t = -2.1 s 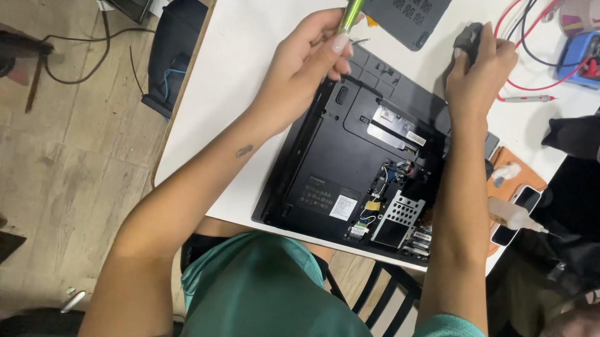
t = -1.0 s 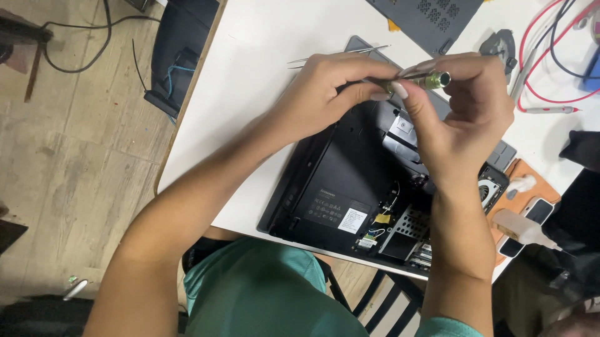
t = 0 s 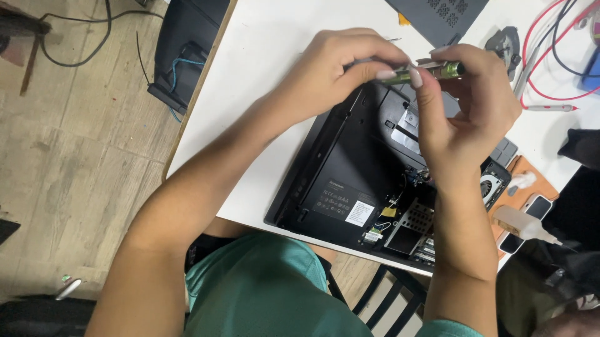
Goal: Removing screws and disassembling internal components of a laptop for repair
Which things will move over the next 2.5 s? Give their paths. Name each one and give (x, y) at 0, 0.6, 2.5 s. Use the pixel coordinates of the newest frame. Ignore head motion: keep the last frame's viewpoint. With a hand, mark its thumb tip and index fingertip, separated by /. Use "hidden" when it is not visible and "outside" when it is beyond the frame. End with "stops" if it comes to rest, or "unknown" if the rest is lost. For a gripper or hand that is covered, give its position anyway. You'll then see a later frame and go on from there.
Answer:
left hand: (393, 69)/(406, 64) (391, 85)/(412, 75) (367, 47)/(366, 54)
right hand: (420, 66)/(438, 56) (419, 80)/(423, 71) (398, 84)/(433, 93)

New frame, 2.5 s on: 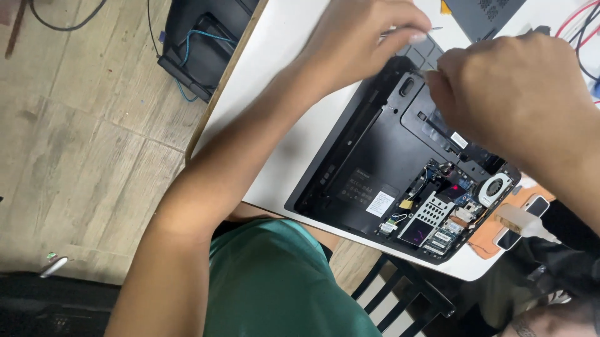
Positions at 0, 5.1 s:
left hand: (416, 32)/(413, 39) (412, 66)/(412, 59)
right hand: (438, 74)/(473, 85) (448, 37)/(449, 53)

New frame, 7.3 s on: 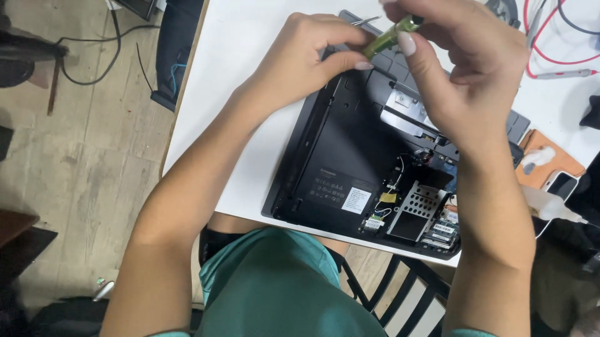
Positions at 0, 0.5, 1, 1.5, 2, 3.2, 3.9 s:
green precision screwdriver: (386, 39) (391, 39) (410, 46) (442, 41) (467, 74) (490, 128) (487, 131)
left hand: (370, 60)/(375, 55) (374, 68)/(372, 49) (356, 63)/(364, 47) (356, 68)/(354, 63) (355, 65)/(348, 64) (369, 25)/(361, 42) (383, 29)/(366, 43)
right hand: (396, 39)/(401, 12) (390, 35)/(440, 20) (390, 35)/(410, 22) (444, 35)/(475, 8) (477, 68)/(510, 43) (505, 125)/(526, 107) (502, 129)/(525, 112)

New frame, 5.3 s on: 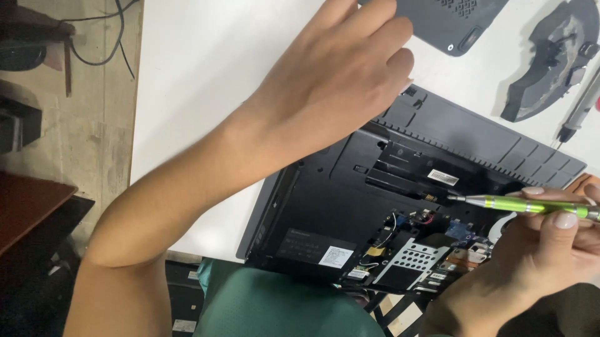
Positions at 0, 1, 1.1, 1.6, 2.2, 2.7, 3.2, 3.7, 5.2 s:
green precision screwdriver: (534, 205) (593, 208) (596, 210) (554, 195) (514, 205) (510, 195) (463, 181) (437, 176) hidden
left hand: (377, 45)/(359, 84) (360, 192)/(364, 111) (355, 193)/(348, 106) (356, 182)/(342, 117) (322, 178)/(343, 128) (325, 158)/(339, 125) (340, 157)/(330, 124) (337, 162)/(339, 76) (393, 166)/(416, 163)
right hand: (562, 213)/(586, 190) outside outside outside (545, 204)/(557, 198) (546, 210)/(553, 189) (467, 200)/(512, 177) (428, 190)/(469, 177) (394, 178)/(409, 172)

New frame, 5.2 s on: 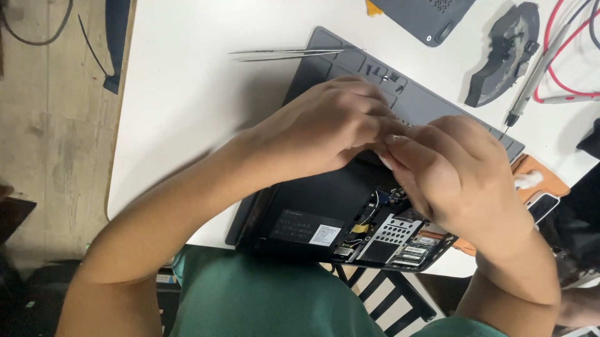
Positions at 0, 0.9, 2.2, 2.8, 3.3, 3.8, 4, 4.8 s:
green precision screwdriver: hidden (404, 149) hidden hidden hidden (394, 152) (403, 157) (407, 163)
left hand: (381, 145)/(402, 141) (391, 146)/(398, 145) (368, 132)/(355, 146) (392, 139)/(390, 152) (383, 134)/(392, 133) (407, 145)/(406, 132) (392, 137)/(389, 140) (404, 153)/(427, 148)
right hand: (384, 154)/(400, 147) (389, 199)/(401, 130) (398, 148)/(415, 54) (402, 159)/(416, 62) unknown

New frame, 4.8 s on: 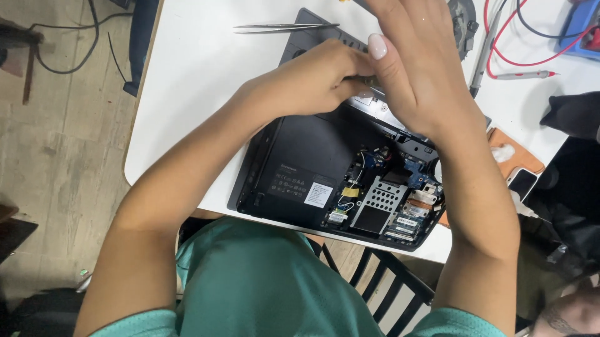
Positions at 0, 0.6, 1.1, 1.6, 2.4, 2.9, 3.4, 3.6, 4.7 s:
green precision screwdriver: (372, 82) (371, 83) (376, 86) (376, 82) (366, 80) (375, 77) (384, 78) (387, 70) (402, 63)
left hand: (375, 94)/(393, 87) (371, 95)/(380, 94) (367, 90)/(379, 93) (370, 91)/(389, 85) (382, 85)/(359, 75) (373, 95)/(359, 85) (372, 92)/(384, 71) (372, 86)/(371, 72) (376, 85)/(378, 67)
right hand: (378, 39)/outside (378, 43)/outside (385, 39)/outside (386, 40)/outside (385, 40)/outside (386, 36)/outside (374, 74)/(386, 72) (373, 78)/(408, 59) (383, 66)/(419, 38)

